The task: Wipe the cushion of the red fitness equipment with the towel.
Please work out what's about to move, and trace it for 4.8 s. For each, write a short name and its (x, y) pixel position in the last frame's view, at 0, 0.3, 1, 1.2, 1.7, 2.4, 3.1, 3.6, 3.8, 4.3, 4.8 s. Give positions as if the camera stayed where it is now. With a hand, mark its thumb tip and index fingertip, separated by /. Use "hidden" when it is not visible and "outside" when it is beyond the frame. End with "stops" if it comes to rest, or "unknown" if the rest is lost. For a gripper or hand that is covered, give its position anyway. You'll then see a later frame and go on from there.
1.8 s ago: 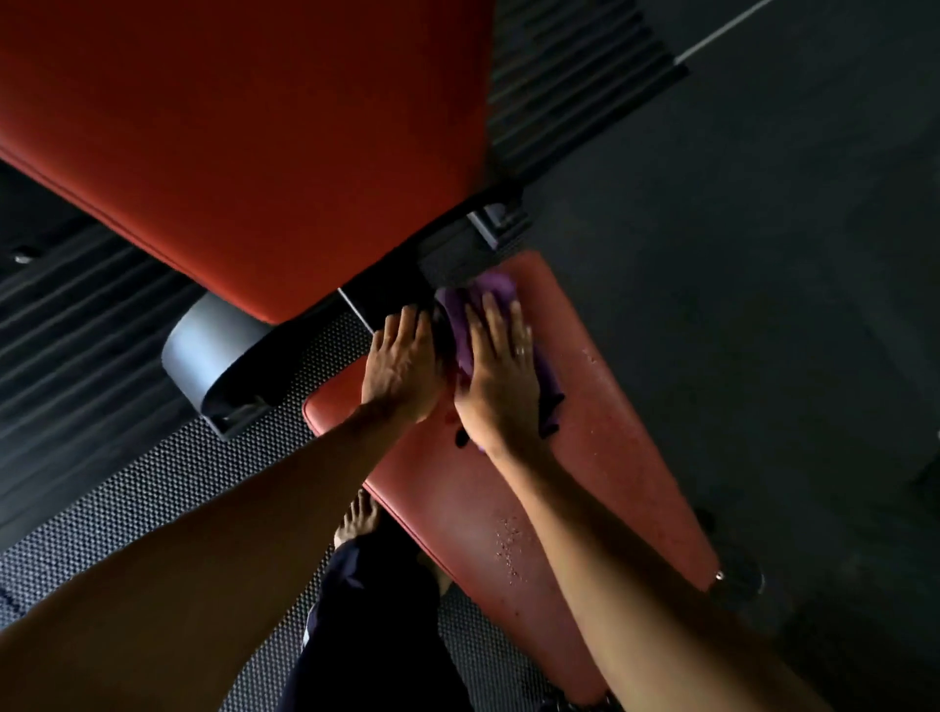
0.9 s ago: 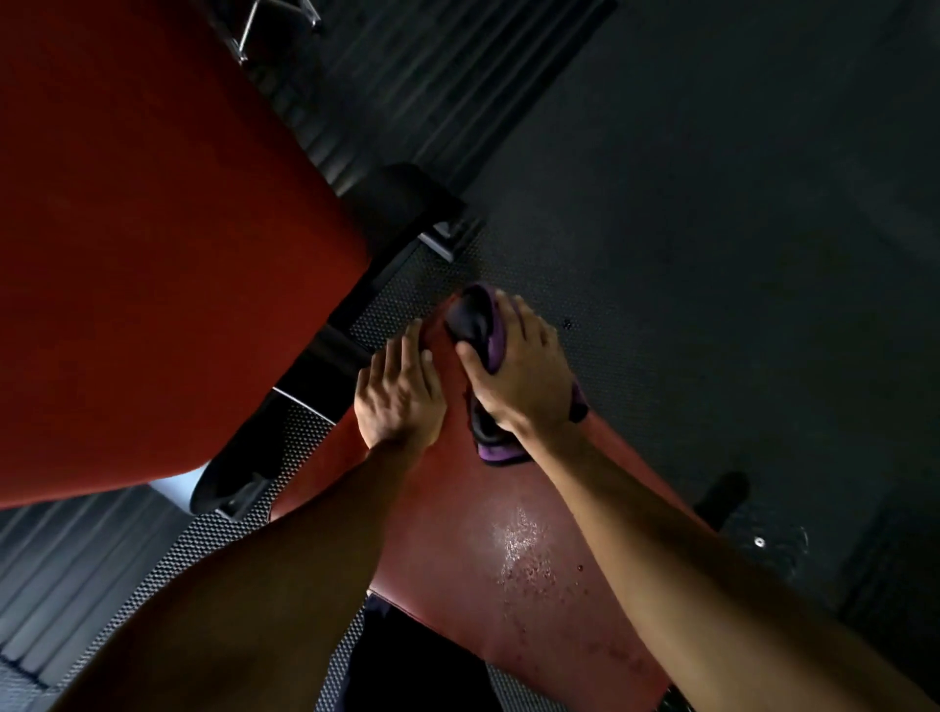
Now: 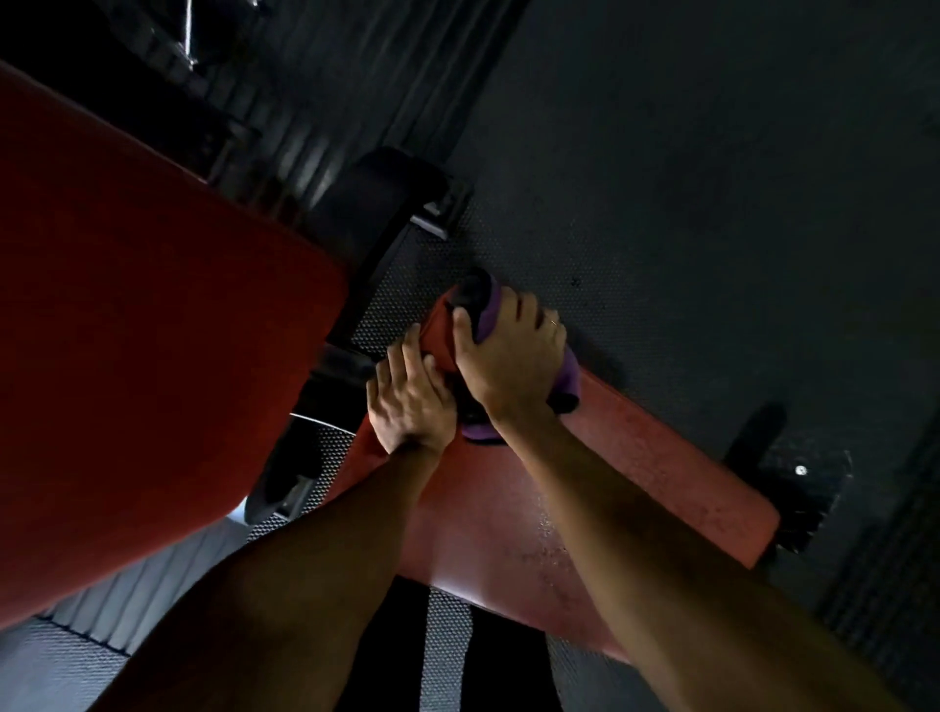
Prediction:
purple and black towel: (504, 355) (576, 406) (559, 439) (553, 391) (589, 422) (601, 424) (526, 459) (524, 478) (473, 522) (476, 549) (512, 572)
left hand: (422, 355)/(409, 331) (423, 354)/(413, 329) (516, 393)/(504, 337) (429, 363)/(410, 321) (461, 391)/(472, 352) (500, 381)/(512, 333) (481, 395)/(497, 347) (432, 444)/(431, 395) (416, 467)/(412, 416) (407, 526)/(403, 477) (436, 521)/(442, 478)
right hand: (464, 313)/(509, 305) (564, 375)/(604, 367) (548, 427)/(588, 385) (515, 372)/(568, 338) (562, 401)/(613, 368) (566, 406)/(623, 380) (489, 461)/(542, 422) (481, 477)/(533, 439) (440, 560)/(470, 503) (424, 568)/(471, 512) (451, 587)/(516, 540)

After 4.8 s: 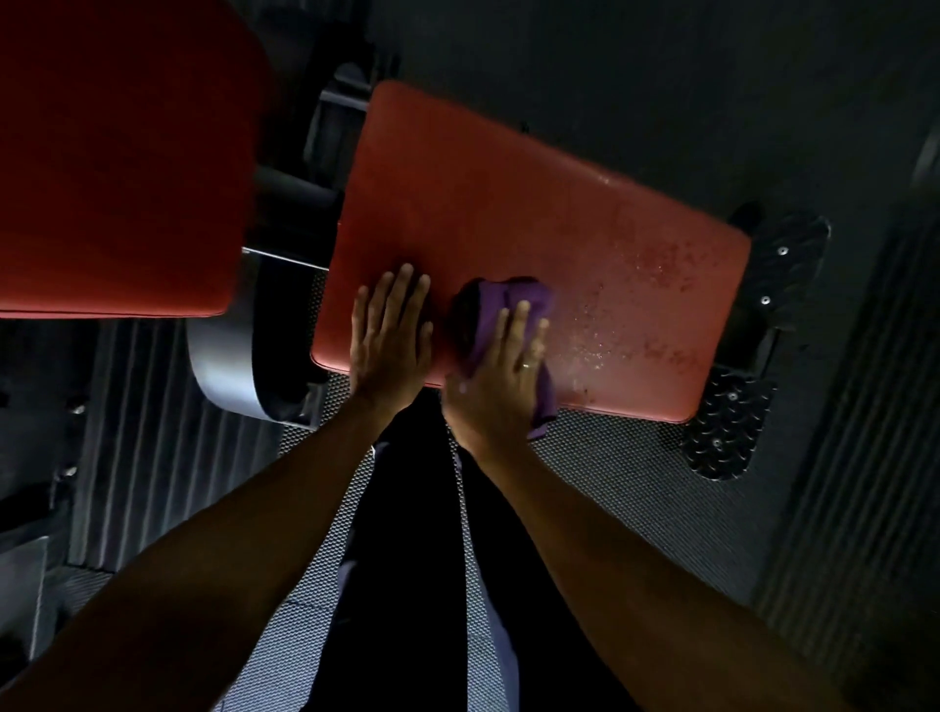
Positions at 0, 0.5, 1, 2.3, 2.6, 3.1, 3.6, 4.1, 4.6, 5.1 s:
purple and black towel: (505, 345) (545, 361) (575, 352) (624, 283) (611, 263) (644, 228) (693, 247) (705, 254) (662, 235) (645, 231)
left hand: (424, 319)/(418, 275) (449, 323)/(432, 272) (447, 326)/(431, 275) (521, 239)/(520, 211) (557, 200)/(560, 174) (581, 178)/(570, 159) stops
right hand: (451, 370)/(503, 318) (549, 408)/(561, 336) (557, 375)/(589, 320) (612, 295)/(653, 243) (582, 287)/(626, 230) (619, 210)/(659, 173) (660, 211)/(689, 190) (701, 207)/(716, 215) (668, 191)/(684, 196) (614, 225)/(636, 184)

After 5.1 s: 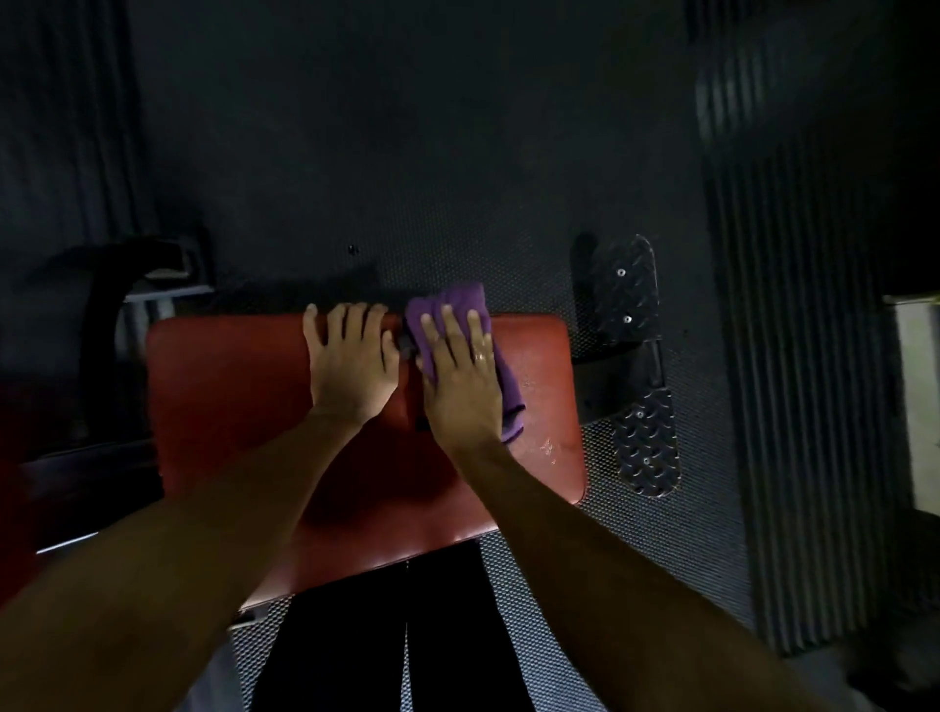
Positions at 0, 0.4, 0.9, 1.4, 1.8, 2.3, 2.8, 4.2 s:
purple and black towel: (460, 355) (540, 364) (562, 410) (568, 410) (560, 395) (578, 450) (548, 494) (436, 542)
left hand: (381, 333)/(370, 314) (407, 332)/(400, 307) (500, 343)/(501, 305) (503, 347)/(505, 304) (499, 346)/(503, 302) (502, 347)/(505, 303) (499, 365)/(511, 322) (457, 462)/(491, 430)
right hand: (428, 363)/(434, 318) (530, 361)/(539, 316) (543, 403)/(588, 380) (542, 394)/(582, 366) (537, 360)/(564, 330) (557, 426)/(587, 397) (515, 490)/(558, 460) (428, 522)/(484, 536)

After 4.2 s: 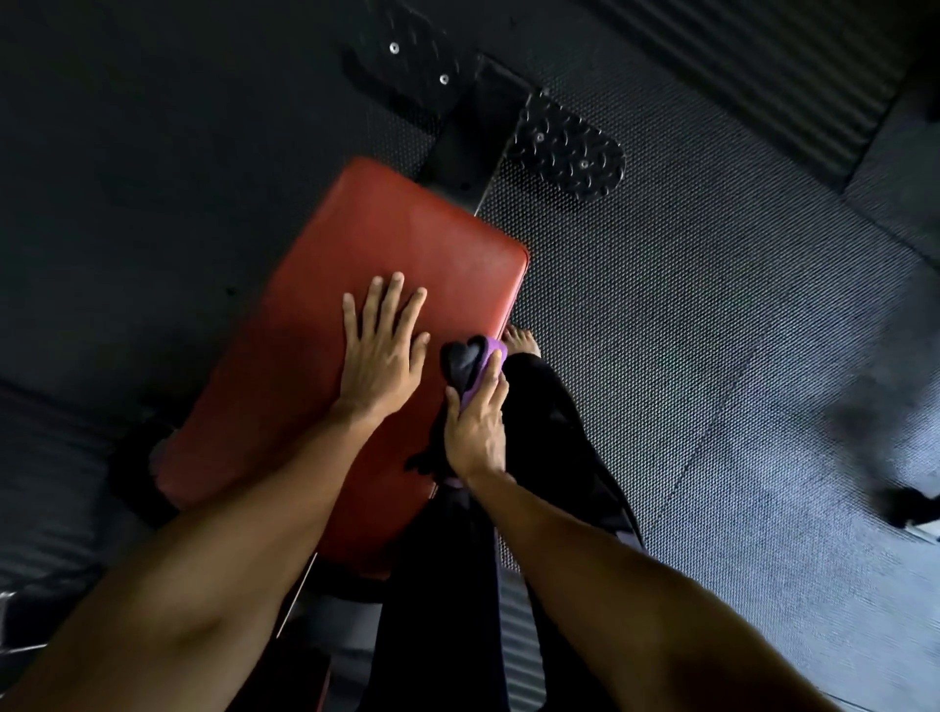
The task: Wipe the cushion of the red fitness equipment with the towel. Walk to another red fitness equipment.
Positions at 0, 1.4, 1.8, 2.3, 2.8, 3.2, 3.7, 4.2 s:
purple and black towel: (467, 393) outside outside outside outside outside outside outside
left hand: (419, 336)/(413, 290) outside outside outside outside outside outside outside
right hand: (448, 389)/(496, 355) outside outside outside outside outside outside outside

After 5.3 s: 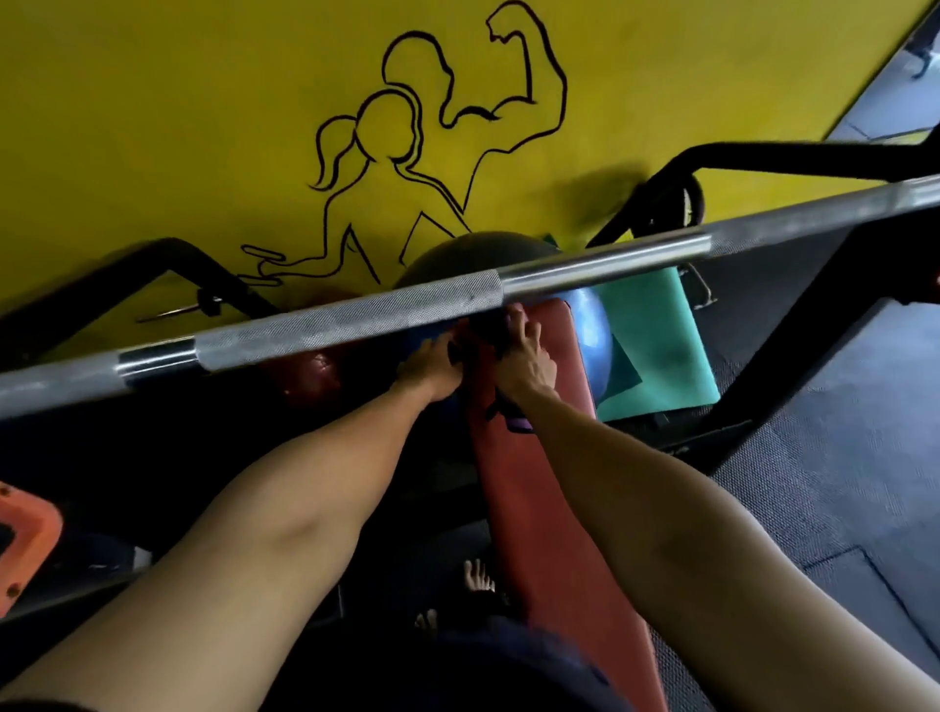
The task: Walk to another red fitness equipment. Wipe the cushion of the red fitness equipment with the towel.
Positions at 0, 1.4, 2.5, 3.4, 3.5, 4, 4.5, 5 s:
purple and black towel: (511, 370) (533, 352) (542, 330) (506, 332) (506, 341) (501, 333) (522, 331) (571, 343)
left hand: (463, 361)/(452, 340) (470, 348)/(445, 322) (463, 343)/(444, 322) (470, 347)/(450, 324) (468, 347)/(446, 326) (477, 344)/(449, 322) (469, 346)/(448, 323) (513, 331)/(510, 307)
right hand: (482, 341)/(512, 310) (517, 360)/(523, 325) (521, 328)/(533, 303) (471, 338)/(484, 306) (483, 359)/(487, 322) (473, 344)/(479, 309) (496, 338)/(505, 303) (551, 331)/(576, 304)

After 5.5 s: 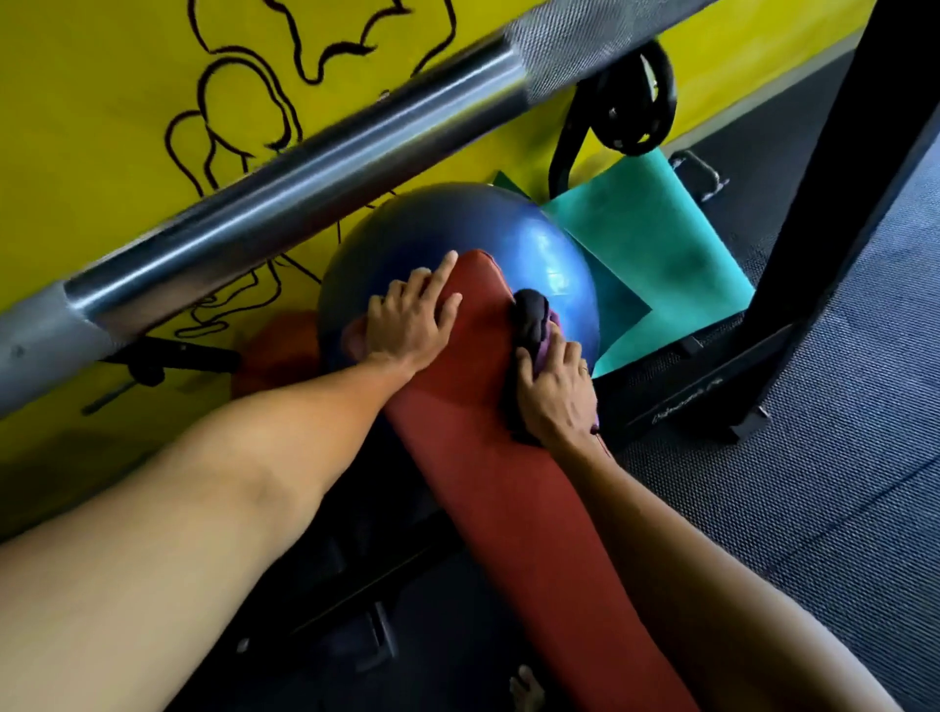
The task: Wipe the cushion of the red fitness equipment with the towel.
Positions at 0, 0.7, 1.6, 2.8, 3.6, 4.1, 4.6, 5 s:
purple and black towel: (540, 360) (546, 359) (461, 406) (436, 422) (507, 471) (522, 493) (541, 491) (582, 440)
left hand: (454, 296)/(446, 254) (451, 294)/(441, 255) (425, 335)/(443, 301) (407, 348)/(423, 313) (463, 385)/(490, 362) (511, 393)/(534, 362) (532, 401)/(555, 371) (533, 401)/(556, 369)
right hand: (522, 353)/(555, 327) (522, 329)/(557, 319) (423, 424)/(465, 389) (417, 470)/(449, 419) (485, 493)/(526, 460) (500, 519)/(542, 489) (507, 508)/(547, 476) (571, 406)/(591, 402)

